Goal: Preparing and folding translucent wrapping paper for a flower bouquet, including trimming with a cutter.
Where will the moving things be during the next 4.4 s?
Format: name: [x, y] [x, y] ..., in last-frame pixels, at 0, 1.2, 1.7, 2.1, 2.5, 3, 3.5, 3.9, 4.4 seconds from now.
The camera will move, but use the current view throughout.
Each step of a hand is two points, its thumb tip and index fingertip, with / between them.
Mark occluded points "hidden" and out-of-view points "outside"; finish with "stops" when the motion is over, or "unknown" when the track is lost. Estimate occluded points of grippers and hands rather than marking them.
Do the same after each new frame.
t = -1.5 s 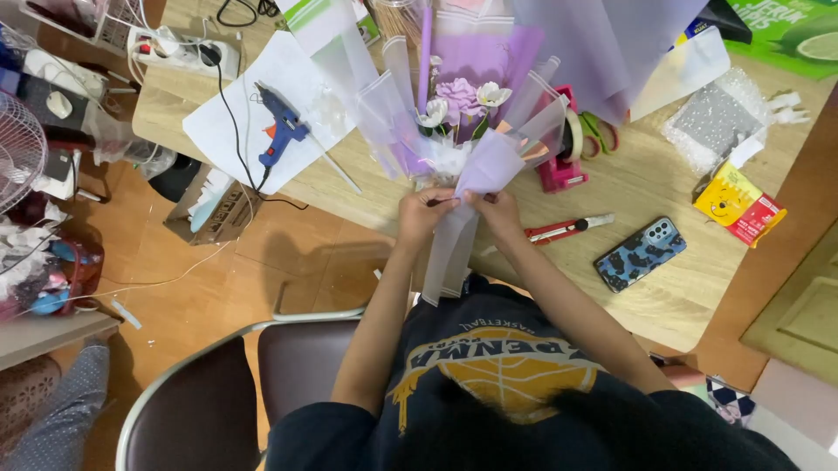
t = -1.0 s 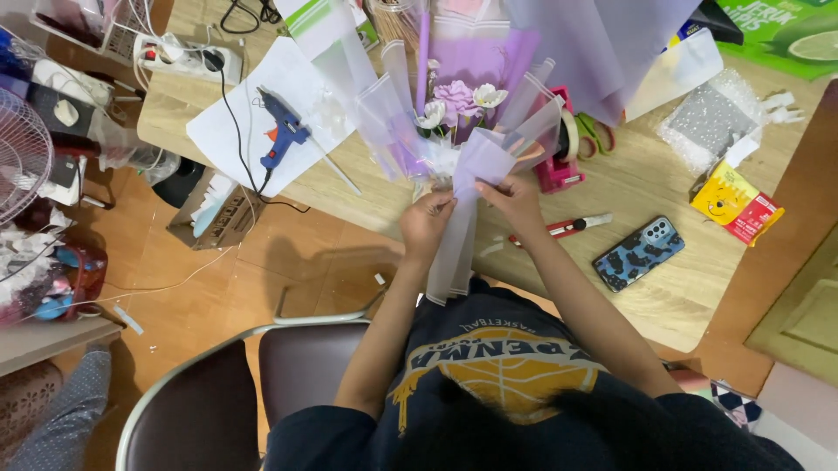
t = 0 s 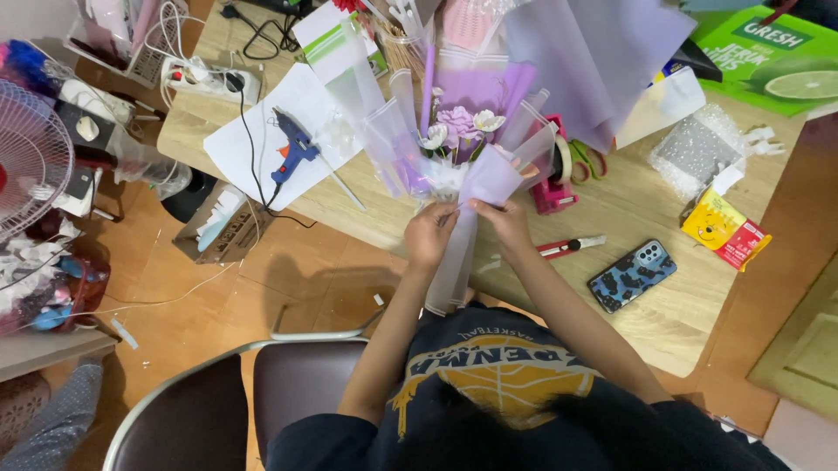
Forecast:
left hand: [458, 211]/[457, 207] [447, 206]/[446, 203] [453, 207]/[450, 202] [457, 207]/[454, 201] [459, 210]/[457, 205] [454, 208]/[451, 204] [449, 209]/[450, 207] [447, 206]/[451, 208] [446, 195]/[447, 202]
right hand: [466, 199]/[474, 198] [520, 166]/[524, 164] [472, 209]/[473, 206] [460, 210]/[465, 207] [461, 212]/[466, 210] [459, 211]/[464, 210] [457, 211]/[462, 213] [459, 210]/[466, 212] [455, 206]/[472, 212]

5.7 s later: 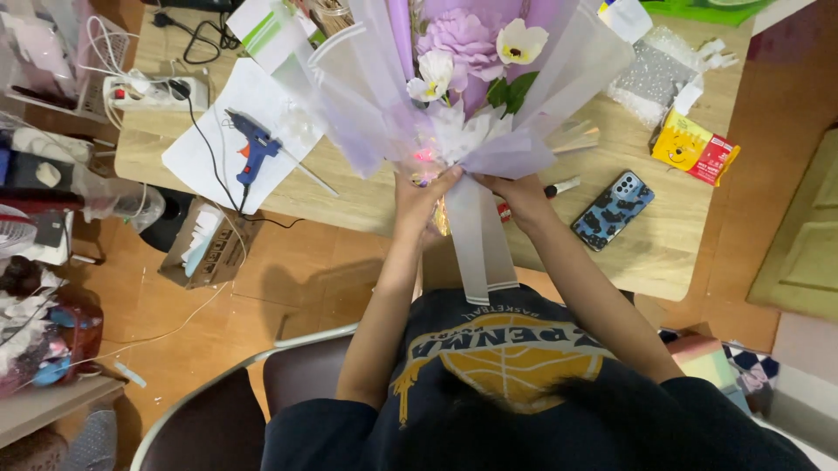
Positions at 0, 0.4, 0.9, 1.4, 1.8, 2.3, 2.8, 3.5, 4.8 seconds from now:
purple and white flower bouquet: [461, 94] [401, 121] [361, 160] [378, 152] [401, 139] [426, 119] [431, 108] [489, 59] [433, 72]
translucent lilac wrapping sheet: [469, 194] [437, 210] [423, 228] [437, 218] [451, 209] [465, 191] [509, 166] [653, 151] [535, 160]
left hand: [469, 172]/[434, 156] [424, 192]/[403, 190] [407, 214]/[379, 213] [422, 208]/[403, 210] [445, 197]/[408, 195] [461, 182]/[420, 175] [449, 169]/[406, 167] [466, 118]/[430, 119] [490, 184]/[484, 159]
right hand: [466, 171]/[490, 145] [430, 193]/[449, 157] [412, 211]/[420, 179] [425, 203]/[433, 179] [441, 196]/[449, 178] [463, 174]/[472, 172] [517, 164]/[525, 159] [680, 135]/[685, 147] [539, 187]/[542, 163]

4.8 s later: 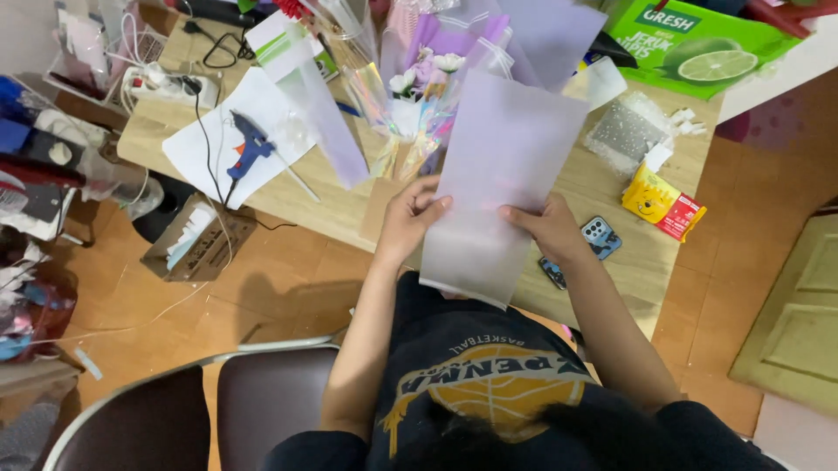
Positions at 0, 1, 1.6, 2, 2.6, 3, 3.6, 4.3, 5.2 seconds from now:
translucent lilac wrapping sheet: [495, 186] [417, 276] [429, 280] [395, 195] [413, 122] [405, 144] [420, 223] [462, 243] [462, 248]
red utility cutter: [503, 231] [503, 231] [503, 231] [503, 231] [503, 231] [503, 231] [509, 232] [540, 314] [500, 247]
left hand: [451, 202]/[448, 179] [392, 274]/[387, 266] [395, 276]/[395, 275] [371, 220]/[370, 231] [388, 153]/[389, 160] [378, 178]/[376, 179] [387, 242]/[387, 246] [434, 234]/[430, 230] [445, 240]/[436, 240]
right hand: [497, 212]/[503, 190] [496, 254]/[481, 235] [470, 236]/[475, 246] [522, 213]/[511, 220] [544, 223]/[536, 235] [495, 259]/[494, 253] [513, 252]/[517, 232] [529, 335]/[533, 335] [492, 264]/[499, 261]

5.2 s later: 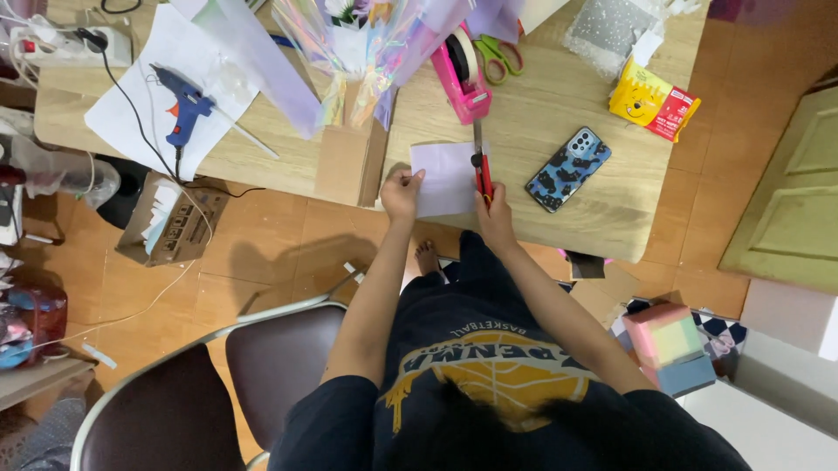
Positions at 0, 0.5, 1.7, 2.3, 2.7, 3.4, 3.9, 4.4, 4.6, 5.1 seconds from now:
red utility cutter: [482, 170] [481, 165] [500, 248] [497, 232] [493, 227] [498, 229] [502, 229] [502, 207] [499, 193] [513, 147]
left hand: [424, 173]/[414, 174] [467, 190]/[473, 167] [488, 185]/[481, 156] [490, 186]/[481, 156] [487, 186]/[482, 154] [489, 187]/[481, 152] [489, 189]/[481, 152] stops
right hand: [476, 190]/[483, 186] [478, 189]/[487, 183] [502, 274]/[504, 251] [493, 253]/[503, 226] [487, 245]/[500, 218] [493, 253]/[503, 234] [502, 251]/[510, 227] [503, 228]/[509, 200] [502, 216]/[507, 192] [510, 170]/[522, 144]

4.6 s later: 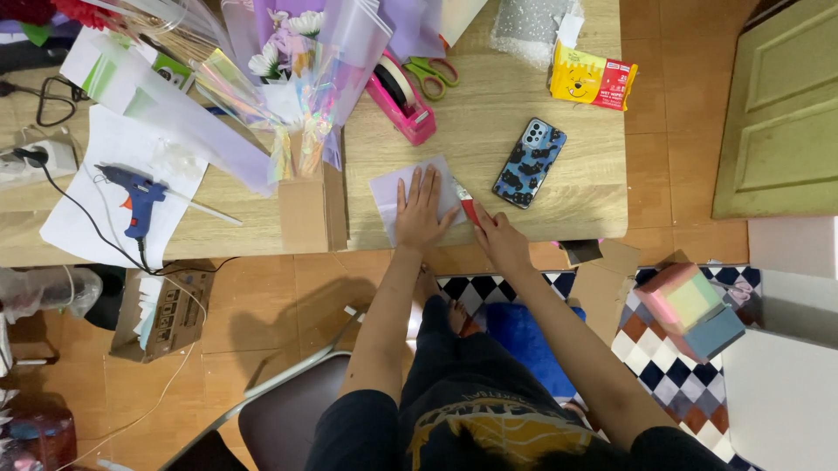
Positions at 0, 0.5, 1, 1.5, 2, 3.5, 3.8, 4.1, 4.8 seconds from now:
translucent lilac wrapping sheet: [414, 198] [412, 195] [408, 189] [399, 189] [396, 199] stops
translucent lilac wrapping sheet: [185, 118] [185, 118] [185, 118] [185, 118] [185, 118] [155, 202] [225, 224] [238, 228] [233, 202]
red utility cutter: [467, 207] [468, 158] [466, 141] [463, 154] stops
left hand: [461, 206]/[439, 172] [461, 209]/[437, 171] [454, 212]/[443, 175] [410, 201]/[408, 182] [231, 161]/[214, 169] [283, 274]/[246, 236] [308, 302]/[232, 251] [306, 313]/[250, 261] [264, 314]/[238, 277]
right hand: [477, 227]/[476, 203] [473, 181]/[477, 154] [469, 156]/[481, 162] [426, 228]/[426, 206] [430, 207]/[418, 186] [302, 285]/[302, 280] [274, 285]/[222, 289] [253, 296]/[239, 287] [279, 287]/[277, 286]

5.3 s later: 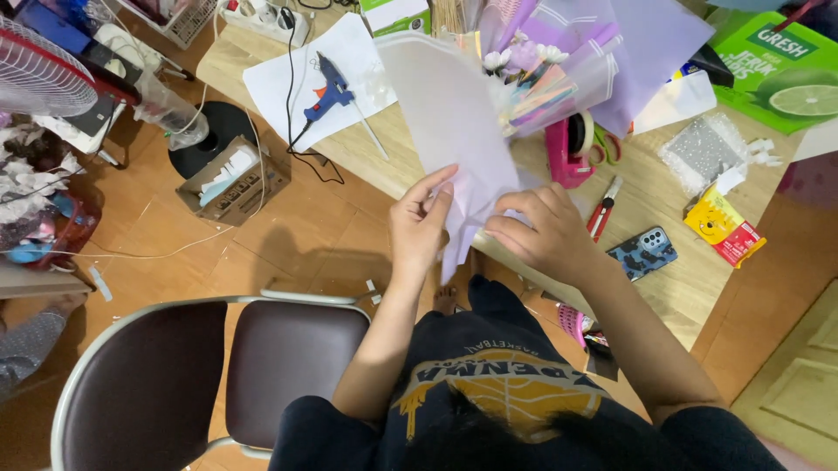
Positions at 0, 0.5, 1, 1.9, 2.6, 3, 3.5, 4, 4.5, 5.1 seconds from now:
translucent lilac wrapping sheet: [458, 144] [442, 184] [501, 186] [504, 204] [506, 219] [521, 207] [536, 135] [598, 120] [598, 260] [444, 283]
left hand: [442, 189]/[446, 167] [444, 179]/[445, 160] [467, 207]/[454, 173] [499, 269]/[466, 219] [500, 256]/[496, 227] [527, 242]/[524, 213] [563, 207]/[561, 174] [607, 203]/[625, 150] [557, 293]/[580, 270] [435, 260]/[459, 240]
right hand: [491, 220]/[494, 220] [529, 204]/[525, 205] [521, 247]/[507, 243] [514, 277]/[521, 264] [528, 309]/[535, 304] [568, 312]/[574, 307] [608, 271]/[610, 267] [631, 229]/[643, 243] [621, 275]/[639, 297] [451, 264]/[469, 265]

